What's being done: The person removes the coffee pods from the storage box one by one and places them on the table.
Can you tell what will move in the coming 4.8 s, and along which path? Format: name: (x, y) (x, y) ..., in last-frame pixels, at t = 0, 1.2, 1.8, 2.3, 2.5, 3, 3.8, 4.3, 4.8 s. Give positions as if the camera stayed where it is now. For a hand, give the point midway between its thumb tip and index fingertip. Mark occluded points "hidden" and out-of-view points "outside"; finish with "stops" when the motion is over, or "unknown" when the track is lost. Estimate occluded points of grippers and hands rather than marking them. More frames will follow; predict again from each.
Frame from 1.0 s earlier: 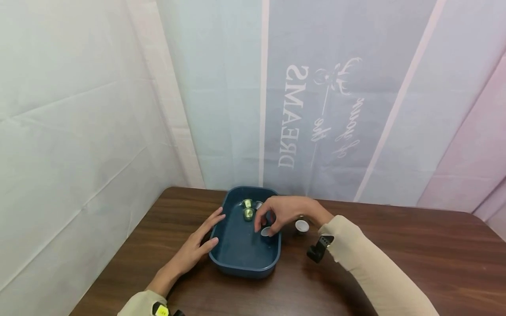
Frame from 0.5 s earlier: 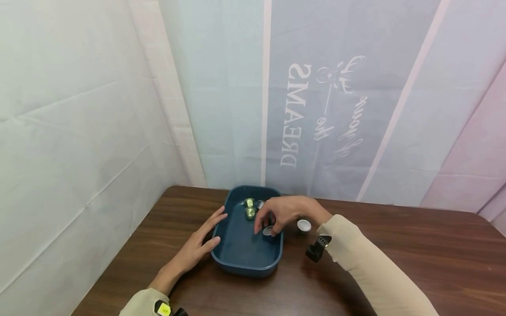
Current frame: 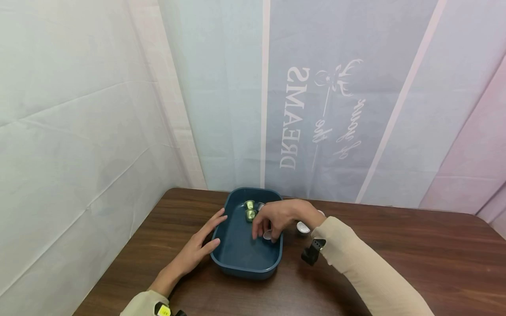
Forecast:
blue coffee pod with silver top: (268, 235) (264, 229) (278, 225) (302, 225) (310, 228) (324, 233) stops
right hand: (265, 243) (264, 232) (279, 229) (302, 226) (311, 228) (326, 231) stops

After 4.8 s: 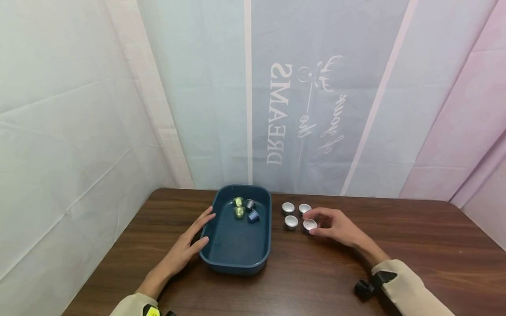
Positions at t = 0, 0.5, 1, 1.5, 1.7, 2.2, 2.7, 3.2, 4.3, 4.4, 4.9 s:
right hand: (313, 227) (312, 226) (314, 224) (314, 220) (307, 216) (274, 212) (257, 214) (255, 216) (258, 223) (258, 223) (255, 214)

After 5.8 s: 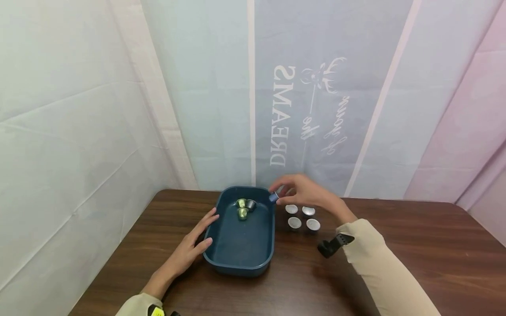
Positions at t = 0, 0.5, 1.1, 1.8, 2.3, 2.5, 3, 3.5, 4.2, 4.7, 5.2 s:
blue coffee pod with silver top: (274, 197) (301, 199) (322, 199) (324, 209) stops
right hand: (278, 198) (300, 202) (322, 200) (324, 209) (324, 211) (325, 210) (325, 211) (324, 211) (325, 210) (325, 199) (296, 195)

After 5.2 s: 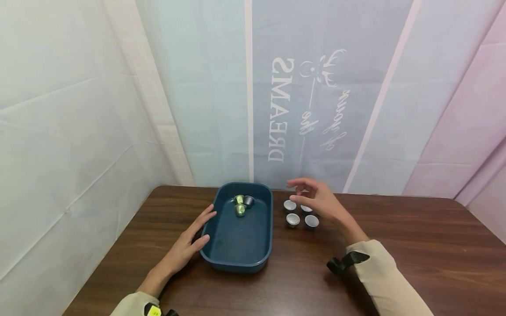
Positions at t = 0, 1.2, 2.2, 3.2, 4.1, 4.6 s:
green coffee pod with silver top: (240, 210) (238, 210) (237, 214) (235, 218) (233, 211) (262, 195)
right hand: (294, 192) (236, 209) (237, 215) (237, 221) (235, 214) (266, 199)

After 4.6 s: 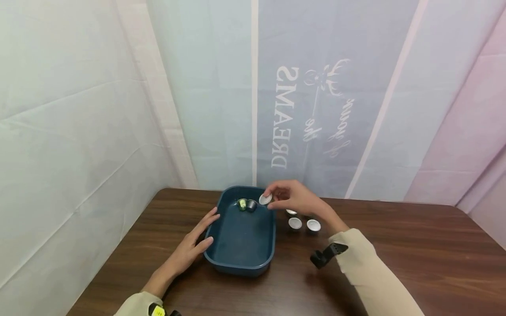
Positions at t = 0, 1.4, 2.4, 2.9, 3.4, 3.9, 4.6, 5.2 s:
green coffee pod with silver top: (266, 199) (334, 219) (330, 229) stops
right hand: (270, 204) (340, 224) (336, 236) (336, 236) (336, 235) (344, 229) (317, 204) (283, 202)

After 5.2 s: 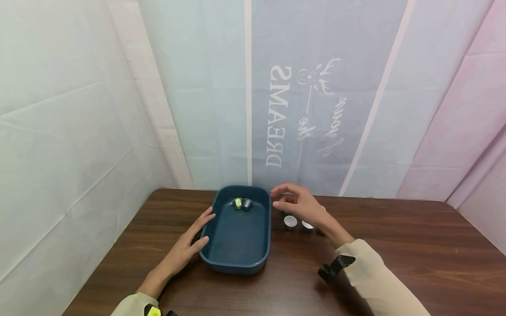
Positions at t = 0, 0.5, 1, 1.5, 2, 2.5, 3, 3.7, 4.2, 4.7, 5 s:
green coffee pod with silver top: (238, 204) (238, 204) (238, 204) (238, 204) (238, 201) (235, 207) (233, 211) (232, 215) (233, 217) (232, 215) (230, 212)
right hand: (278, 200) (262, 195) (247, 194) (235, 200) (236, 202) (235, 206) (235, 210) (234, 219) (234, 221) (234, 218) (233, 215)

